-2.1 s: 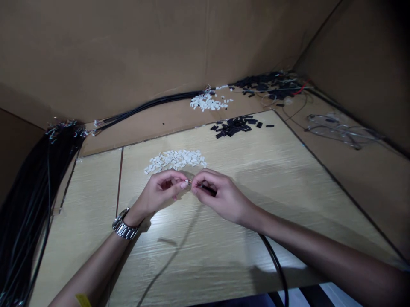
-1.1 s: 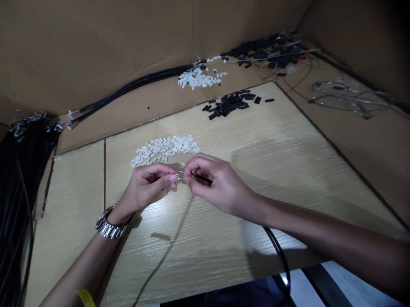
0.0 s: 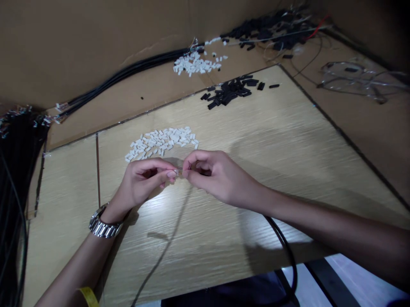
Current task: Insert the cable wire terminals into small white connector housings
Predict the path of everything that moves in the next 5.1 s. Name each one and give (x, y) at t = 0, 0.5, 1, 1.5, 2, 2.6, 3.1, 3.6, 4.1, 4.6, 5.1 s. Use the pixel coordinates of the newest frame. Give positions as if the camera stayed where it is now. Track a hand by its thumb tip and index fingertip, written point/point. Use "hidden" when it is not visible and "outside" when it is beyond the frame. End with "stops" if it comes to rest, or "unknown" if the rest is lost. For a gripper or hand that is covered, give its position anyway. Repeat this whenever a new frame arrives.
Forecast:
black cable with wire terminals: (281, 236) (281, 235) (282, 236) (283, 237) (283, 237) (281, 239) (268, 227) (268, 228) (268, 224) (268, 223) (263, 219)
left hand: (174, 173)/(176, 173) (175, 172)/(177, 172) (176, 173)/(178, 174) (178, 181)/(179, 177) (179, 178)/(179, 177) (175, 171)/(175, 170) (174, 169)/(172, 171) (174, 180)/(176, 181) (173, 175)/(176, 176) (174, 176)/(179, 177) (175, 175)/(180, 174)
right hand: (185, 176)/(185, 178) (184, 174)/(184, 178) (185, 175)/(186, 179) (184, 175)/(185, 179) (183, 177)/(184, 180) (179, 170)/(180, 172) (182, 161)/(183, 164) (181, 155)/(186, 163) (178, 158)/(184, 162) (177, 161)/(183, 164) (179, 158)/(186, 163)

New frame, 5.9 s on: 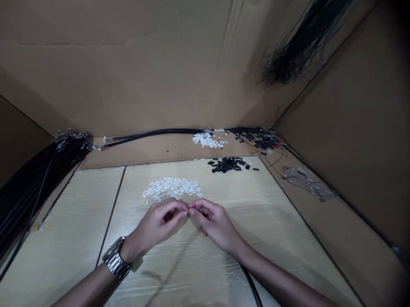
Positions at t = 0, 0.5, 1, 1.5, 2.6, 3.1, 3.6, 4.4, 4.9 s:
black cable with wire terminals: (250, 281) (251, 286) (249, 288) (252, 291) (253, 289) (253, 286) stops
left hand: (186, 214)/(190, 212) (187, 214)/(189, 213) (186, 211)/(186, 213) (185, 213)/(184, 212) (186, 217)/(186, 214) (186, 217)/(187, 214) (187, 217)/(187, 215) (187, 217)/(187, 213) (188, 223)/(189, 218)
right hand: (188, 209)/(189, 211) (191, 207)/(192, 212) (187, 216)/(187, 219) (192, 216)/(193, 217) (195, 219)/(195, 220) stops

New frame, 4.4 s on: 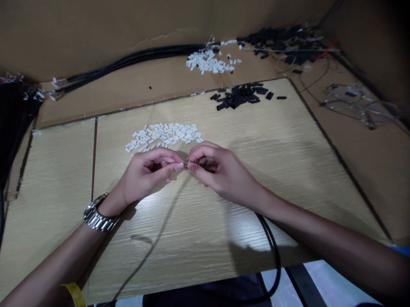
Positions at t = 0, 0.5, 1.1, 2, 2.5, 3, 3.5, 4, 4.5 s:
black cable with wire terminals: (270, 234) (272, 234) (274, 238) (277, 240) (277, 238) (273, 236) (270, 227) (267, 225) (266, 227)
right hand: (190, 167)/(191, 169) (191, 168)/(191, 171) (190, 170)/(189, 174) (187, 168)/(191, 172) (187, 167)/(188, 171) (185, 164)/(187, 166) (187, 161)/(189, 166) (185, 157)/(190, 164) (186, 154)/(191, 163)

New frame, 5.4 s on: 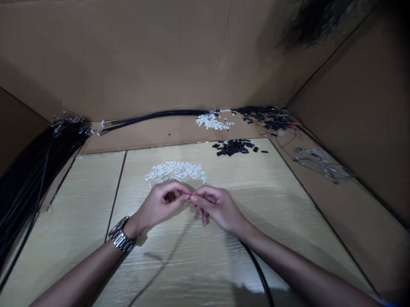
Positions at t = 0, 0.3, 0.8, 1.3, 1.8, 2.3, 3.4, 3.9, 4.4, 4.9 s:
black cable with wire terminals: (254, 261) (253, 259) (252, 260) (258, 266) (263, 269) (261, 269) (260, 264) stops
left hand: (190, 195)/(190, 195) (190, 195)/(189, 197) (189, 196)/(190, 197) (192, 204)/(191, 197) (188, 201)/(188, 200) (186, 200)/(188, 200) (189, 198)/(190, 200) (190, 200)/(189, 199) (189, 202)/(191, 200) (190, 204)/(190, 202)

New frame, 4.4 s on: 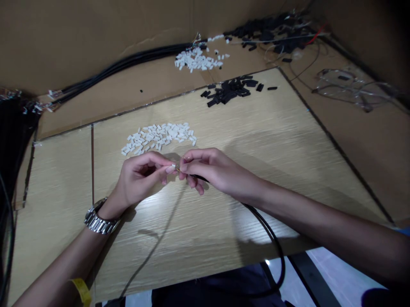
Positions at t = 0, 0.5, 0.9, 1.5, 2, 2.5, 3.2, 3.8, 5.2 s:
black cable with wire terminals: (265, 226) (266, 228) (263, 226) (257, 225) (257, 226) (253, 220) (256, 227) (259, 232) (266, 229)
small white connector housing: (173, 166) (176, 166) (172, 163) (170, 160) (169, 158) (167, 156) (166, 156) (172, 163) (173, 160)
left hand: (173, 170)/(174, 168) (175, 172)/(175, 170) (172, 167)/(171, 166) (170, 163)/(170, 164) (169, 161)/(168, 163) (167, 161)/(165, 164) (166, 159)/(162, 163) (173, 164)/(173, 162) (173, 164)/(175, 152)
right hand: (181, 168)/(182, 176) (176, 168)/(180, 179) (175, 163)/(179, 163) (176, 156)/(180, 161) (178, 159)/(181, 161) (179, 156)/(179, 161) (176, 158)/(179, 157) (173, 164)/(177, 166) (181, 162)/(183, 165)

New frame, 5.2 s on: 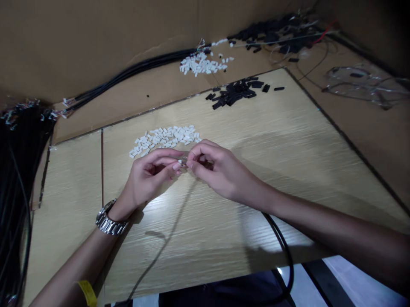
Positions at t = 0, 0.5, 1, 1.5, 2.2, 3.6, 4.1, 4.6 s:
black cable with wire terminals: (279, 234) (278, 231) (278, 229) (281, 231) (276, 225) (270, 227) (270, 225) (271, 232)
small white connector housing: (180, 162) (180, 165) (182, 167) (185, 169) hidden (182, 160) (181, 159) (177, 154)
left hand: (180, 166)/(182, 154) (178, 168)/(182, 163) (182, 170)/(184, 165) (183, 174)/(186, 168) (176, 174)/(185, 171) (182, 169)/(183, 162) (186, 173)/(188, 172) (182, 166)/(184, 164)
right hand: (188, 164)/(189, 167) (185, 165)/(190, 171) (186, 165)/(189, 174) (187, 169)/(189, 174) (186, 160)/(191, 170) (185, 153)/(189, 160) (184, 153)/(188, 160) (186, 150)/(186, 142)

